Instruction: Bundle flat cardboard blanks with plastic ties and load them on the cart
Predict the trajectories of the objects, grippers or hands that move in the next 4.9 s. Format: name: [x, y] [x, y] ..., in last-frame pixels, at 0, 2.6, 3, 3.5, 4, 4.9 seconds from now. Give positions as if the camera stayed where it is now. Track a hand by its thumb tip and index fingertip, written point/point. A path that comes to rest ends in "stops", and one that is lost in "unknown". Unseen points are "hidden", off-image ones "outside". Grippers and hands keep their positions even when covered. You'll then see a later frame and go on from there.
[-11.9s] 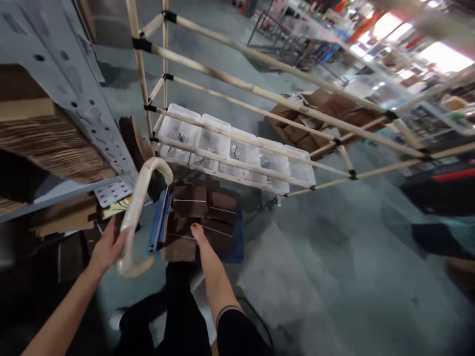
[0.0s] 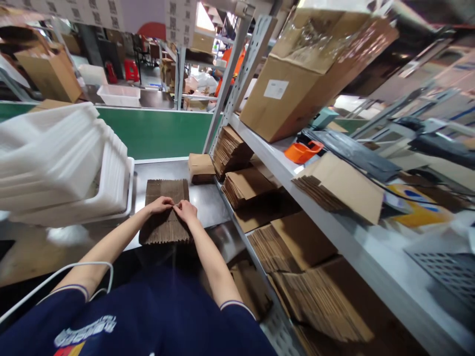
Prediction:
left hand: [172, 207]/[172, 208] [171, 208]/[174, 207] [170, 208]/[174, 208] [169, 207]/[174, 207] [177, 205]/[173, 206] [142, 212]/[134, 205]

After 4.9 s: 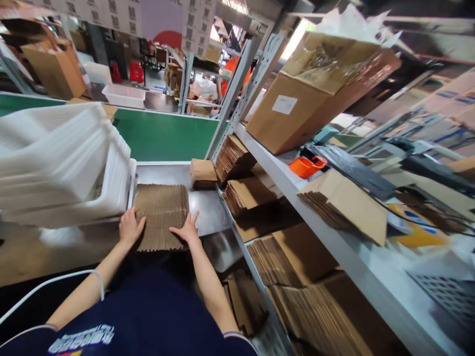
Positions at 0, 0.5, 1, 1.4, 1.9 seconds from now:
large bundle of flat cardboard blanks: [161, 216] [154, 216] [154, 216] [151, 219] [151, 218]
small stack of flat cardboard blanks: hidden [180, 212] [187, 210] [195, 215] [197, 219]
left hand: [143, 218]/[135, 210] [149, 224]/[129, 219] [154, 227]/[141, 213] [162, 222]/[160, 209] [193, 229]/[209, 215]
right hand: [170, 231]/[188, 213] [171, 226]/[193, 208] [178, 226]/[195, 210] [191, 230]/[207, 211] [195, 239]/[217, 229]

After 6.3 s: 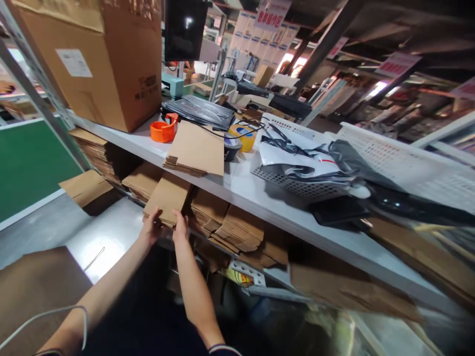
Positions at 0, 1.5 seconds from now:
small stack of flat cardboard blanks: [167, 199] [177, 198]
left hand: [159, 207]/[157, 209] [169, 206]/[164, 206]

